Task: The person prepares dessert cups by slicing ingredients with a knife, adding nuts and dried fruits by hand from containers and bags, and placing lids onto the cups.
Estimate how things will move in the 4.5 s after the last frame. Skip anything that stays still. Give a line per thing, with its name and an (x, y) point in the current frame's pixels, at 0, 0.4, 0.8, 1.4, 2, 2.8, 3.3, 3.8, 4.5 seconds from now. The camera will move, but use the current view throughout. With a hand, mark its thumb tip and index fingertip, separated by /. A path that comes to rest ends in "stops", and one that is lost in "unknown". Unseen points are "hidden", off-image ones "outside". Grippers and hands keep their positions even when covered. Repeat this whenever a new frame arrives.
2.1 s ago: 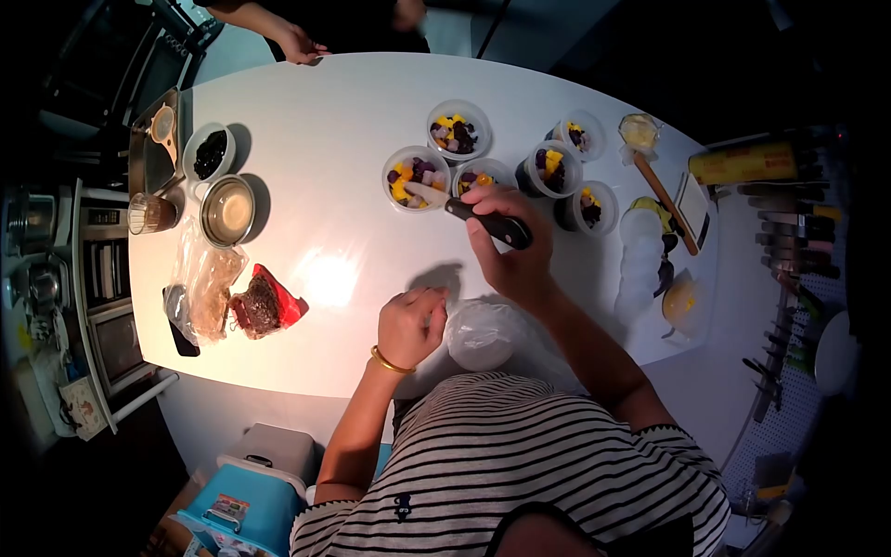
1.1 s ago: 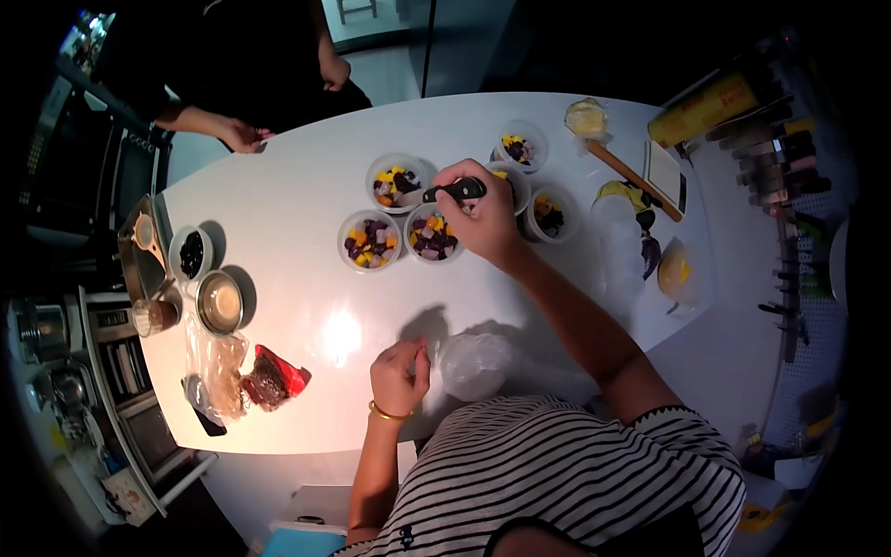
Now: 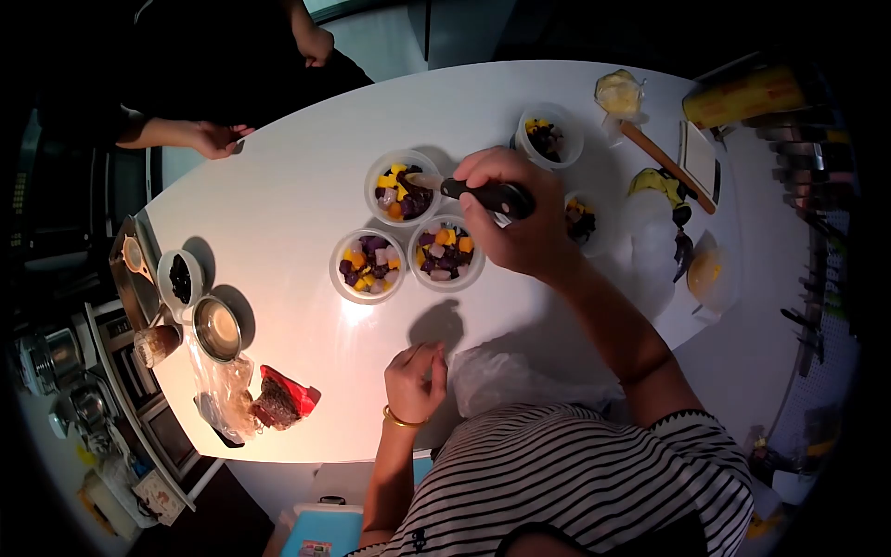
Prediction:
black-handled knife: (457, 189) (456, 207) (442, 202) (458, 184) (539, 254) (411, 372) (423, 391) (466, 302) (444, 304)
clear plastic dessert cup: (445, 253) (445, 253) (445, 253) (445, 253) (445, 253) (449, 253) (500, 257) (490, 172) (494, 166)
left hand: (435, 354)/(439, 345) (438, 354)/(440, 343) (436, 349)/(438, 338) (436, 349)/(439, 337) (444, 366)/(446, 353) (420, 375)/(401, 365) (437, 411)/(412, 402) (477, 307)/(471, 293) (455, 311)/(444, 307)
right hand: (470, 197)/(478, 181) (460, 216)/(466, 202) (459, 211)/(463, 193) (474, 186)/(481, 171) (567, 273)/(586, 258) (434, 280)/(462, 214) (469, 282)/(516, 220) (467, 191)/(539, 142) (473, 189)/(536, 141)

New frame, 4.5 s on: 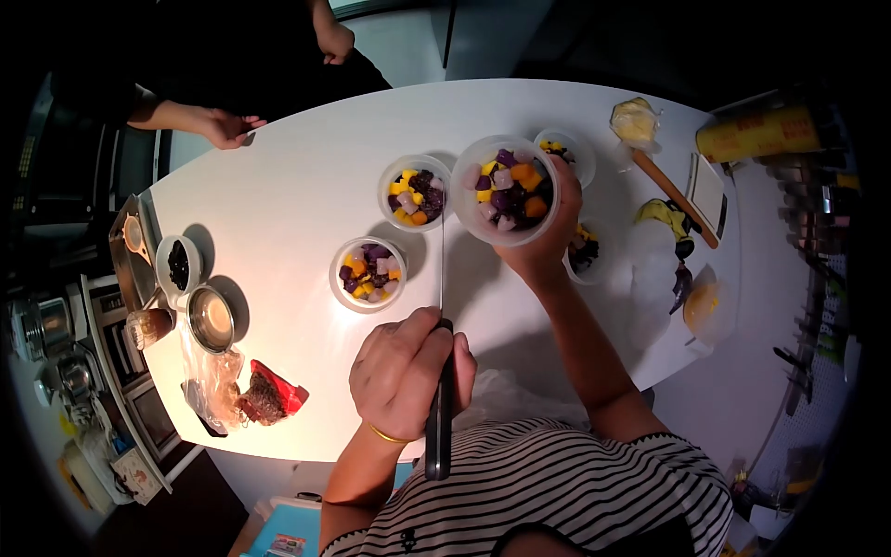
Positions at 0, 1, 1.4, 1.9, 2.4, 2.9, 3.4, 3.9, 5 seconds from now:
black-handled knife: (443, 327) (445, 305) (430, 309) (417, 303) (344, 299) (351, 319) (458, 377) (397, 422) (490, 532)
clear plastic dessert cup: (505, 191) (484, 187) (476, 186) (473, 185) (499, 180) (587, 319) (644, 449) (621, 475) (461, 291)
left hand: (453, 334)/(443, 331) (456, 310)/(442, 302) (440, 311)/(431, 305) (429, 300)/(416, 295) (349, 312)/(330, 305) (406, 295)/(418, 297) (505, 381)/(510, 354) (459, 434)/(462, 428) (531, 532)/(543, 509)

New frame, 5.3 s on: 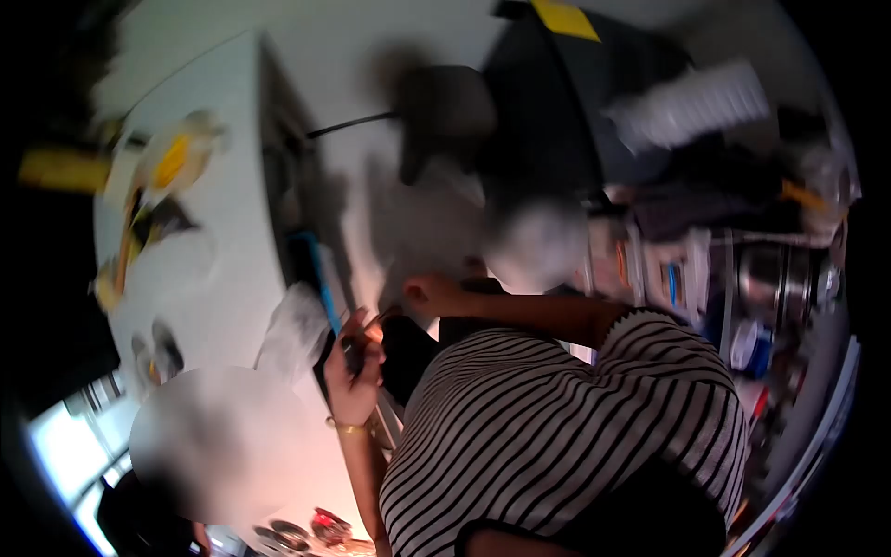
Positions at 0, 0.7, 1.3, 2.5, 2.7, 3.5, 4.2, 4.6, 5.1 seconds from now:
black-handled knife: (354, 358) (490, 262) (445, 306) (200, 324) (194, 326) (194, 326) (206, 331) stops
round translucent plastic lid: hidden hidden hidden (221, 256) (215, 247) (224, 242) stops
round translucent plastic lid: hidden hidden hidden hidden (196, 294) hidden hidden (193, 456) (195, 456)
left hand: (374, 343)/(360, 315) (514, 261)/(516, 252) (489, 304)/(480, 286) (219, 324)/(214, 313) (203, 303)/(189, 300) (196, 460)/(192, 461) (196, 440)/(186, 455) (200, 448)/(201, 456) (201, 447)/(201, 453)
right hand: (412, 298)/(407, 292) (558, 324)/(565, 313) (515, 289)/(507, 278) (213, 279)/(179, 246) (204, 273)/(173, 239) (219, 301)/(194, 288) (226, 331)/(210, 323) stops

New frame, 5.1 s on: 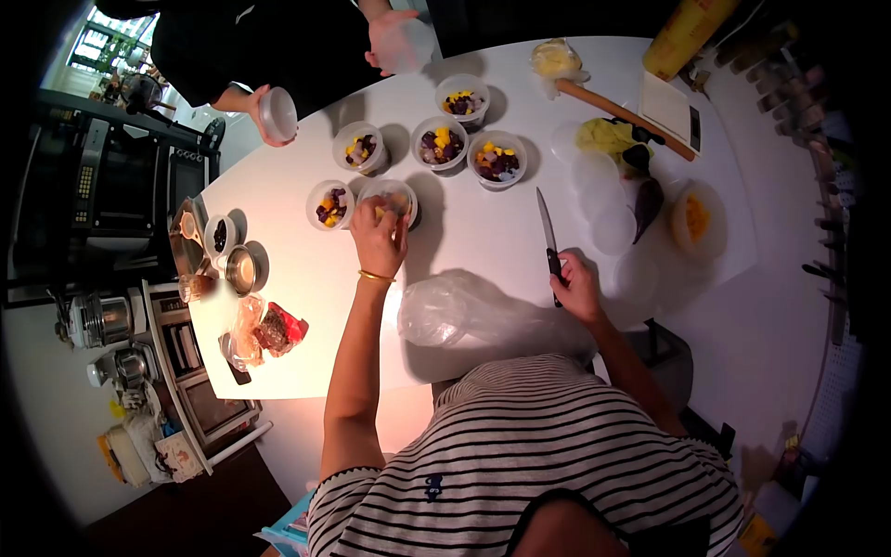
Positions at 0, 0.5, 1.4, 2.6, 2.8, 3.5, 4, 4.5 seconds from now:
black-handled knife: (551, 251) (553, 251) (682, 313) (787, 315) (834, 335) (838, 327) stops
yellow-green and black cloth: (614, 142) (614, 142) (614, 142) (596, 159) (612, 160) (628, 140) stops
left hand: (406, 218)/(397, 218) (421, 201)/(402, 173) (607, 217)/(607, 201) (627, 138)/(619, 134) (640, 136)/(636, 122) (565, 277)/(572, 264) (616, 265)/(623, 256) (612, 208)/(602, 160)
right hand: (552, 276)/(559, 259) (563, 273)/(566, 260) (681, 344)/(691, 337) (799, 363)/(807, 343) unknown

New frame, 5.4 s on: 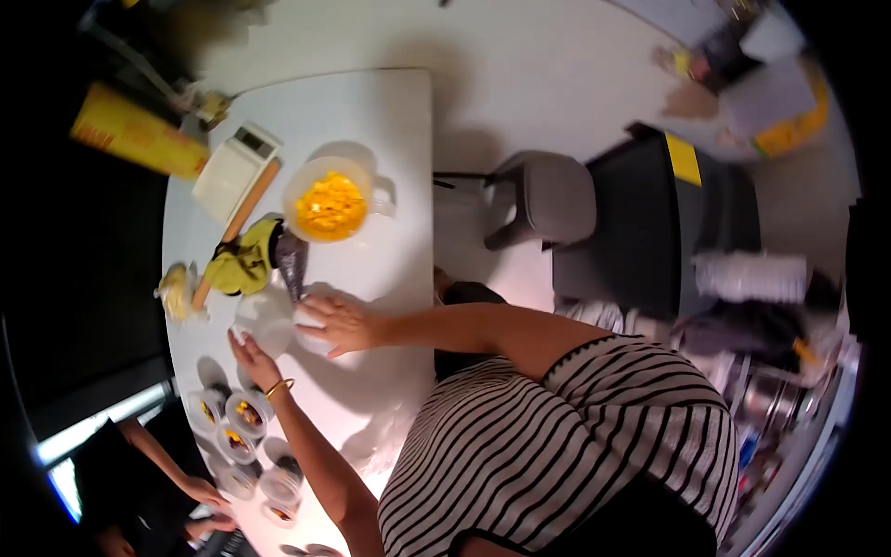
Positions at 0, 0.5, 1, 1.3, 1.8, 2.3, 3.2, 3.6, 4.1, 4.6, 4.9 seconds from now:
black-handled knife: (524, 122) (502, 230) (458, 243) (457, 252) (500, 101) outside outside outside hidden hidden hidden
left hand: (242, 336)/(230, 330) (468, 315)/(465, 303) (466, 247)/(464, 240) (464, 249)/(462, 248) (534, 97)/(527, 92) outside outside outside (678, 95)/(671, 74) (660, 454)/(660, 452) (620, 520)/(620, 522)
right hand: (332, 357)/(298, 326) (479, 312)/(474, 295) (560, 298)/(564, 286) (568, 291)/(572, 280) (554, 296)/(555, 292) (581, 280)/(578, 275) (588, 271)/(585, 266) (587, 275)/(584, 273) (595, 334)/(594, 332) (670, 454)/(664, 437) (620, 529)/(621, 520)

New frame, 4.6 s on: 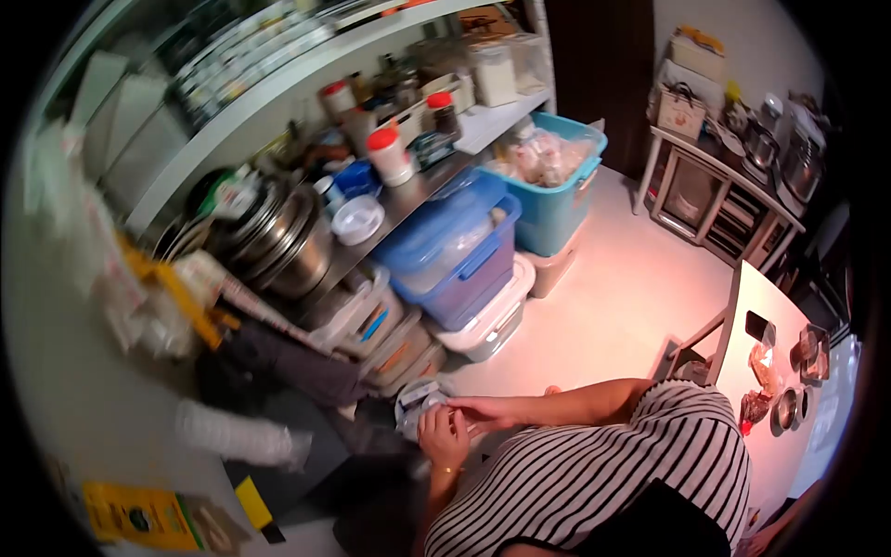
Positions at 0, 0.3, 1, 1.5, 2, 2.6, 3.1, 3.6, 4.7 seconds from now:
jar with red lid: (444, 117) (444, 117) (432, 110) (637, 195) (680, 520) outside outside outside outside
left hand: (454, 411)/(452, 410) (548, 296)/(548, 287) (466, 95)/(454, 87) (615, 177)/(641, 163) (702, 504)/(727, 497) (728, 556)/(703, 547) unknown
right hand: (442, 407)/(436, 425) (555, 288)/(547, 298) (597, 238)/(593, 243) (660, 245)/(636, 222) outside/(676, 552) outside outside unknown

